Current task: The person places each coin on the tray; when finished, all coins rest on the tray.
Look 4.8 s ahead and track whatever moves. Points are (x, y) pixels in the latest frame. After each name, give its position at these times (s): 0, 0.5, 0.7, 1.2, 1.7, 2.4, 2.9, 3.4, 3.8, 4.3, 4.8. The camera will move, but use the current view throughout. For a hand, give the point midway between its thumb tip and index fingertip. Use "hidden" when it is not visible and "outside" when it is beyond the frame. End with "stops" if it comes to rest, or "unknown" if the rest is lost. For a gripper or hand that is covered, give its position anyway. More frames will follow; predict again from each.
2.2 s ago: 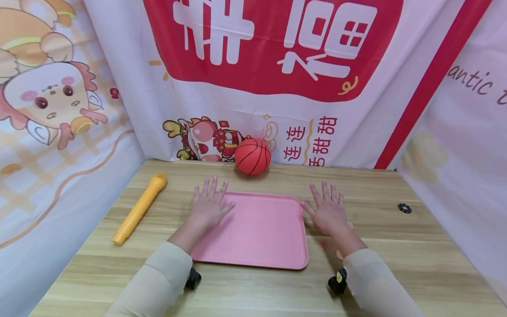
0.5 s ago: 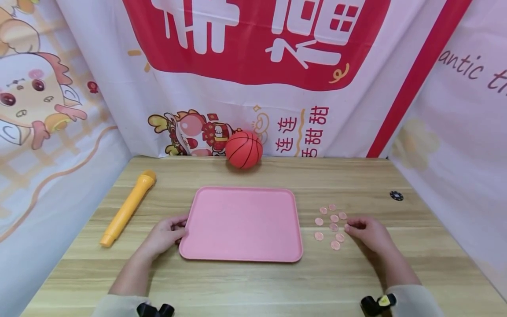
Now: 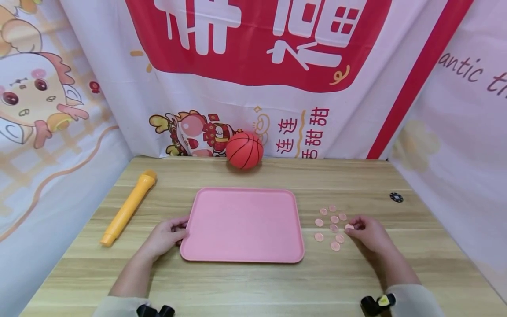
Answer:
small pink coin: (349, 227) (331, 212) (310, 207) (263, 203) (235, 205) (225, 209) stops
right hand: (343, 227) (322, 211) (303, 206) (258, 203) (229, 206) (219, 208) (219, 208) (238, 202) (265, 202) (302, 208) (326, 221)

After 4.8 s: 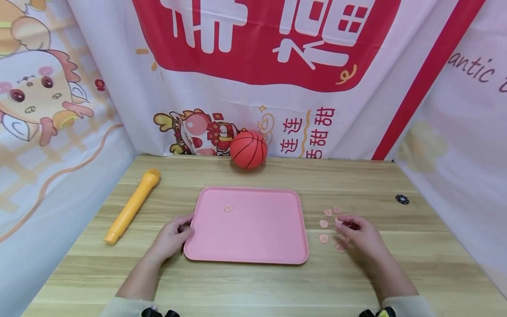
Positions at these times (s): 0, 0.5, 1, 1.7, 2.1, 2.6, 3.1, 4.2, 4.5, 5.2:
small pink coin: (344, 240) (343, 240) (344, 240) (344, 235) (326, 222) (292, 206) (262, 203) (239, 208) stops
right hand: (331, 222) (337, 237) (338, 240) (337, 232) (318, 221) (287, 205) (258, 203) (234, 207) (233, 208) (245, 205)

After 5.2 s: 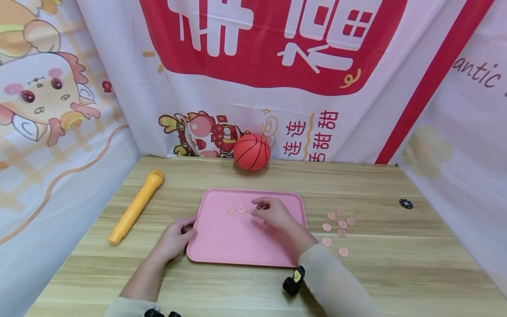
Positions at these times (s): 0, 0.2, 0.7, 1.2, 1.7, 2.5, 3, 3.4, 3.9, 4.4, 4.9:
small pink coin: (343, 252) (343, 252) (343, 252) (343, 252) (343, 252) (342, 251) (343, 250) (343, 246) (319, 227) (287, 211) (264, 207)
right hand: (248, 207) (259, 206) (295, 215) (323, 227) (332, 244) (335, 250) (336, 249) (333, 247) (312, 227) (281, 211) (257, 208)

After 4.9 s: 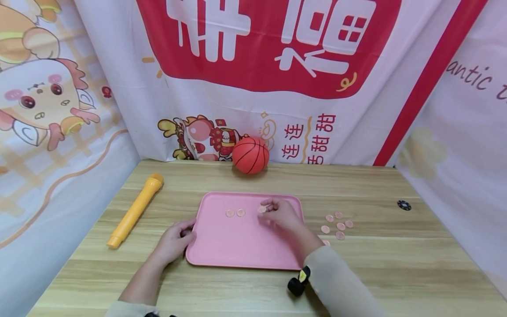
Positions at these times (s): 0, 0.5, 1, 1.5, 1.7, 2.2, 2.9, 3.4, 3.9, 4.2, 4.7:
small pink coin: (263, 209) (253, 210) stops
right hand: (256, 210) (247, 211) (246, 212) (247, 210) (253, 209) (280, 210) (311, 223) (318, 237) (318, 242) (319, 243) (316, 236)

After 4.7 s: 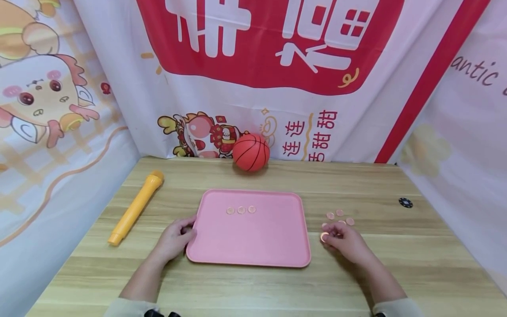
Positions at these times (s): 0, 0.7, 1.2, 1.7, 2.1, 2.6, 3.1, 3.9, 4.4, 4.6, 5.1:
small pink coin: (325, 237) (299, 213) (279, 207) (265, 206) (262, 208) stops
right hand: (317, 234) (293, 213) (275, 207) (260, 206) (256, 208) (256, 208) (258, 207) (297, 209) (317, 218) (319, 223) (320, 227)

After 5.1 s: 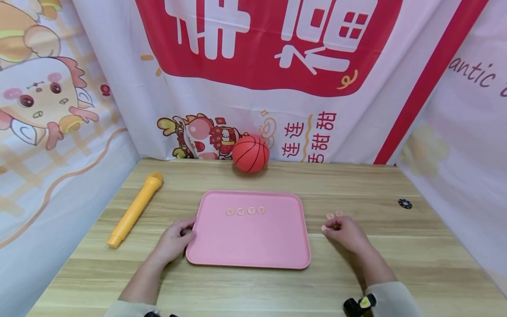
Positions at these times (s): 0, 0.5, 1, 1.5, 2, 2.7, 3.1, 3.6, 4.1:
small pink coin: (325, 228) (324, 227) (308, 214) (283, 206) (272, 207) stops
right hand: (320, 228) (320, 227) (302, 211) (277, 206) (267, 208) (266, 211) (267, 208) (295, 205) (326, 209)

